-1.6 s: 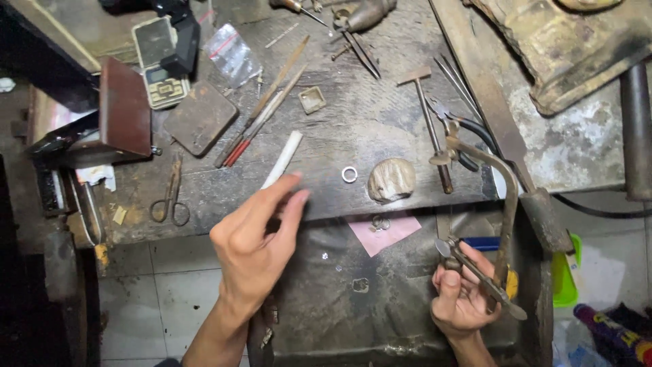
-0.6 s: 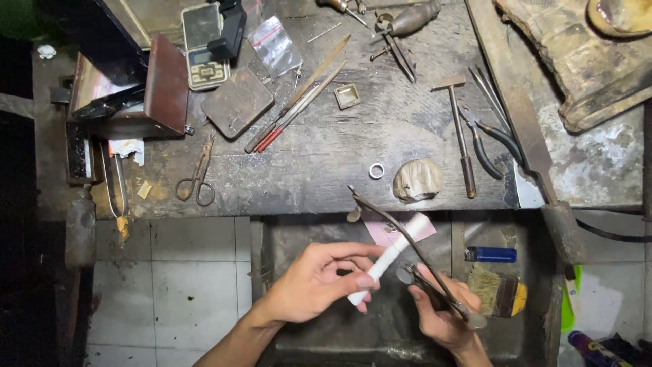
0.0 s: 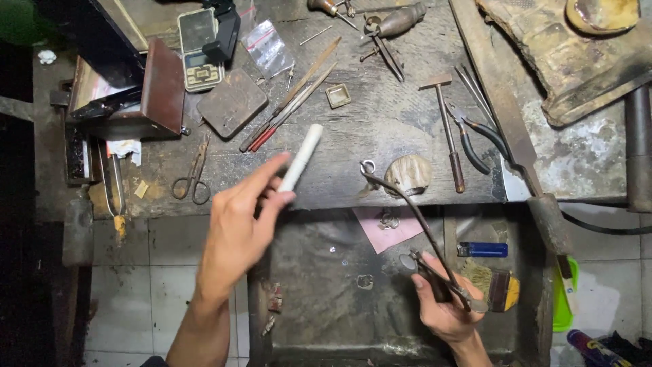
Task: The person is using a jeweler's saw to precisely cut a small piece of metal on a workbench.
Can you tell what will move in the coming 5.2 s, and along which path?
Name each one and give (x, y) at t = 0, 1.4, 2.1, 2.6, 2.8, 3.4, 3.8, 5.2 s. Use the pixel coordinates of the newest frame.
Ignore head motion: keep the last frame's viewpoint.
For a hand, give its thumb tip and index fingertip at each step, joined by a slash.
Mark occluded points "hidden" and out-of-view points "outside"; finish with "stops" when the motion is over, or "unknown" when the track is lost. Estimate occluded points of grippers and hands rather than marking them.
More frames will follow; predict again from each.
jeweler's saw: (421, 234) (455, 204) (404, 190) (405, 185) (406, 185) (408, 189) (408, 187) (407, 179)
white wax candle stick: (298, 166) (284, 162) stops
small silver ring: (368, 166) (409, 174) (406, 178) (406, 177) (407, 176) hidden hidden hidden
left hand: (290, 193)/(288, 155) (416, 178)/(410, 166) (398, 177)/(397, 179) (396, 177)/(398, 178) (396, 176)/(400, 177) (402, 173)/(402, 178) (404, 172)/(405, 176) (401, 173)/(408, 171)
right hand: (415, 274)/(431, 259) (430, 280)/(466, 252) (428, 243)/(427, 220) (431, 236)/(426, 214) (439, 241)/(431, 217) (424, 241)/(429, 222) (431, 241)/(429, 219) (420, 237)/(427, 215)

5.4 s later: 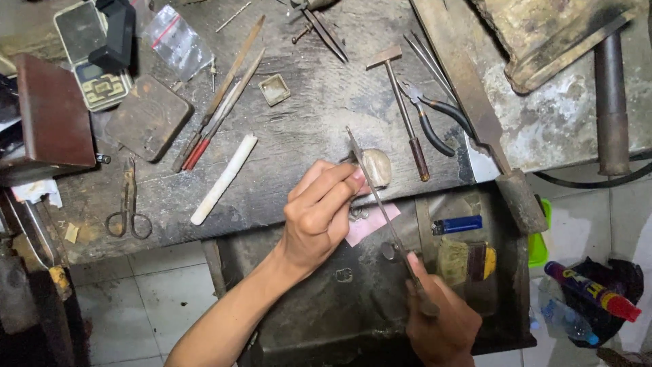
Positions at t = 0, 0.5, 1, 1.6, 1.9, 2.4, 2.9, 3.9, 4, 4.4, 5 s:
jeweler's saw: (388, 222) (384, 212) (373, 186) (377, 199) (370, 190) (371, 191) (379, 206) (387, 212) (373, 184) (373, 187) (381, 202)
left hand: (352, 180)/(360, 178) (356, 180)/(364, 180) (358, 183)/(366, 185) (365, 183)/(360, 184) (364, 181)/(359, 182) (354, 179)/(357, 190) (358, 176)/(360, 185) (361, 177)/(367, 185) (362, 178)/(368, 184) (359, 178)/(367, 188) (366, 181)/(360, 180)
right hand: (414, 278)/(411, 258) (407, 267)/(407, 249) (392, 245)/(398, 225) (396, 259)/(405, 240) (413, 248)/(399, 230) (413, 249)/(400, 227) (401, 260)/(404, 243) (408, 266)/(409, 246) (394, 247)/(397, 223) (397, 248)/(399, 224) (405, 257)/(407, 239)

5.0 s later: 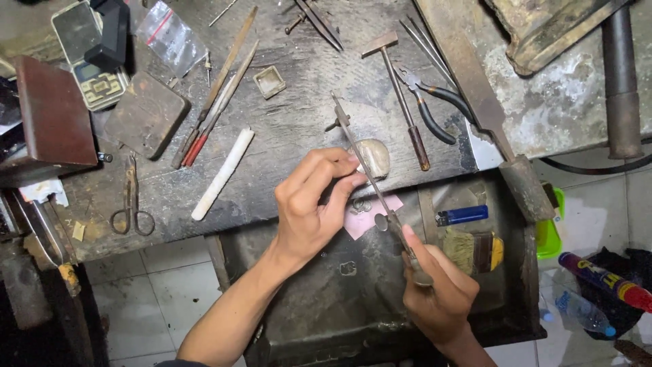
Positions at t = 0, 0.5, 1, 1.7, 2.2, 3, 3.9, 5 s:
jeweler's saw: (378, 193) (374, 188) (387, 209) (382, 203) (389, 210) (395, 207) (373, 192) (381, 196)
right hand: (405, 248)/(406, 230) (423, 246)/(405, 227) (410, 262)/(410, 242) (405, 260)/(407, 238) (412, 267)/(413, 245) (412, 267)/(417, 247) (416, 248)/(403, 226) (401, 250)/(406, 228)

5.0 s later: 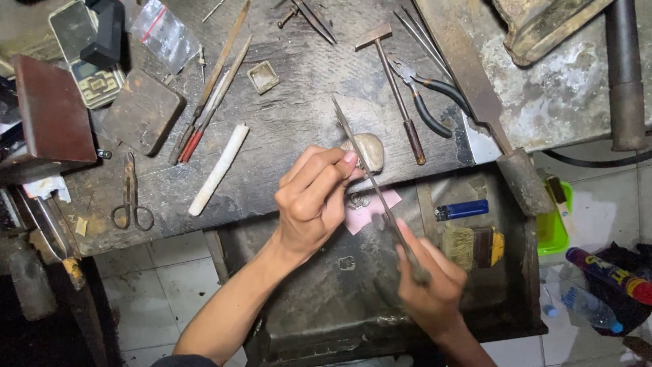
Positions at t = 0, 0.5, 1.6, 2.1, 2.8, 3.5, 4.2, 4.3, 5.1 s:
jeweler's saw: (377, 191) (372, 189) (359, 170) (379, 194) (374, 189) (365, 177) (368, 171) (367, 169) (384, 187)
right hand: (397, 245)/(401, 223) (398, 245)/(399, 222) (409, 228)/(391, 202) (415, 248)/(413, 230) (410, 245)/(406, 220) (415, 234)/(400, 212) (397, 231)/(396, 208) (395, 233)/(396, 207) (397, 247)/(403, 230)

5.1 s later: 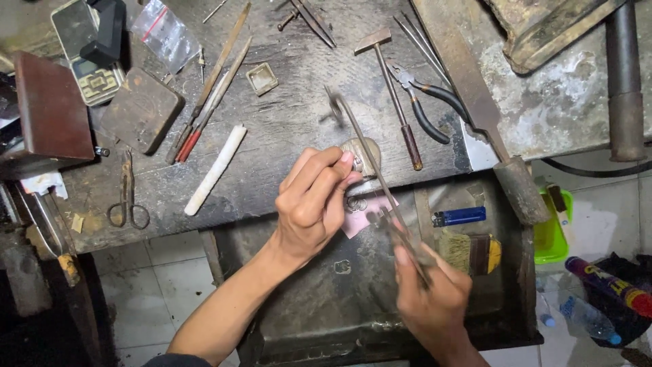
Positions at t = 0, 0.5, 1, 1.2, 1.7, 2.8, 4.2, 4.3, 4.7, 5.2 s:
jeweler's saw: (382, 192) (380, 188) (392, 208) (377, 182) (385, 189) (377, 182) (387, 186) (388, 185) (397, 202) (454, 200)
left hand: (354, 166)/(350, 167) (353, 164)/(348, 170) (354, 166)/(347, 170) (354, 166)/(347, 172) (356, 168)/(353, 161) (357, 165)/(352, 168) (354, 165)/(349, 169) (354, 166)/(348, 167) (356, 167)/(349, 166) (350, 171)/(340, 157)
right hand: (394, 253)/(400, 236) (393, 252)/(394, 252) (409, 268)/(407, 248) (394, 241)/(392, 229) (402, 254)/(403, 257) (400, 244)/(400, 232) (410, 240)/(411, 215) (407, 240)/(409, 216) (413, 253)/(419, 235) (438, 249)/(450, 229)

